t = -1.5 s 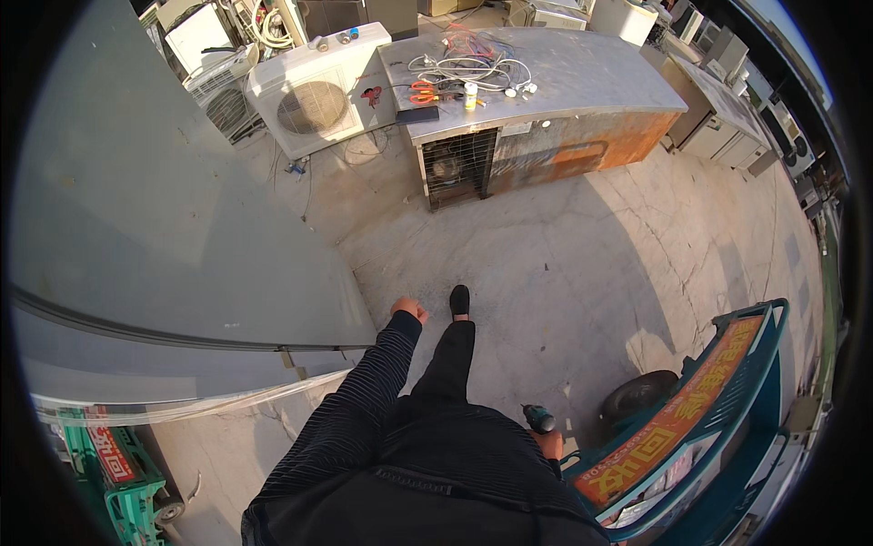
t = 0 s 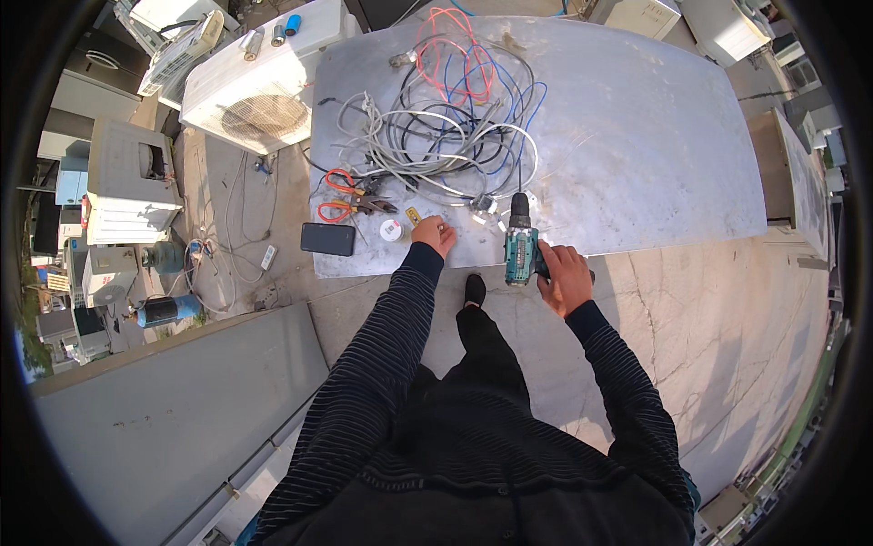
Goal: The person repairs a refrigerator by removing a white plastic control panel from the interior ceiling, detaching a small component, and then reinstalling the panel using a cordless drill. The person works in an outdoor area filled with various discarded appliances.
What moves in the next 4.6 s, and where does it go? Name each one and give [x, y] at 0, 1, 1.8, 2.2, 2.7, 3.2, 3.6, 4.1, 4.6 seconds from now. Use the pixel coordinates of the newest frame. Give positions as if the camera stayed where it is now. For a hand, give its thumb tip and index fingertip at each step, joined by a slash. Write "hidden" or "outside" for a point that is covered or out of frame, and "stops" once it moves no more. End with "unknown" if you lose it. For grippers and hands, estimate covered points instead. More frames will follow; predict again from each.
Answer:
teal cordless drill: [521, 251] [503, 215] [503, 215] [503, 215] [503, 215] [503, 215] [503, 215] [503, 215] hidden
left hand: [438, 217]/[440, 221] [405, 442]/[410, 441] [471, 463]/[473, 458] [475, 443]/[477, 439] [445, 431]/[447, 425] [485, 434]/[491, 428] [441, 421]/[443, 419] [696, 530]/[720, 490] [497, 531]/[549, 466]
right hand: [543, 280]/[543, 244] [497, 278]/[491, 252] [359, 248]/[357, 229] [371, 259]/[363, 232] [376, 263]/[365, 242] [387, 281]/[375, 268] [488, 286]/[489, 277] [472, 297]/[471, 287] [486, 266]/[488, 259]

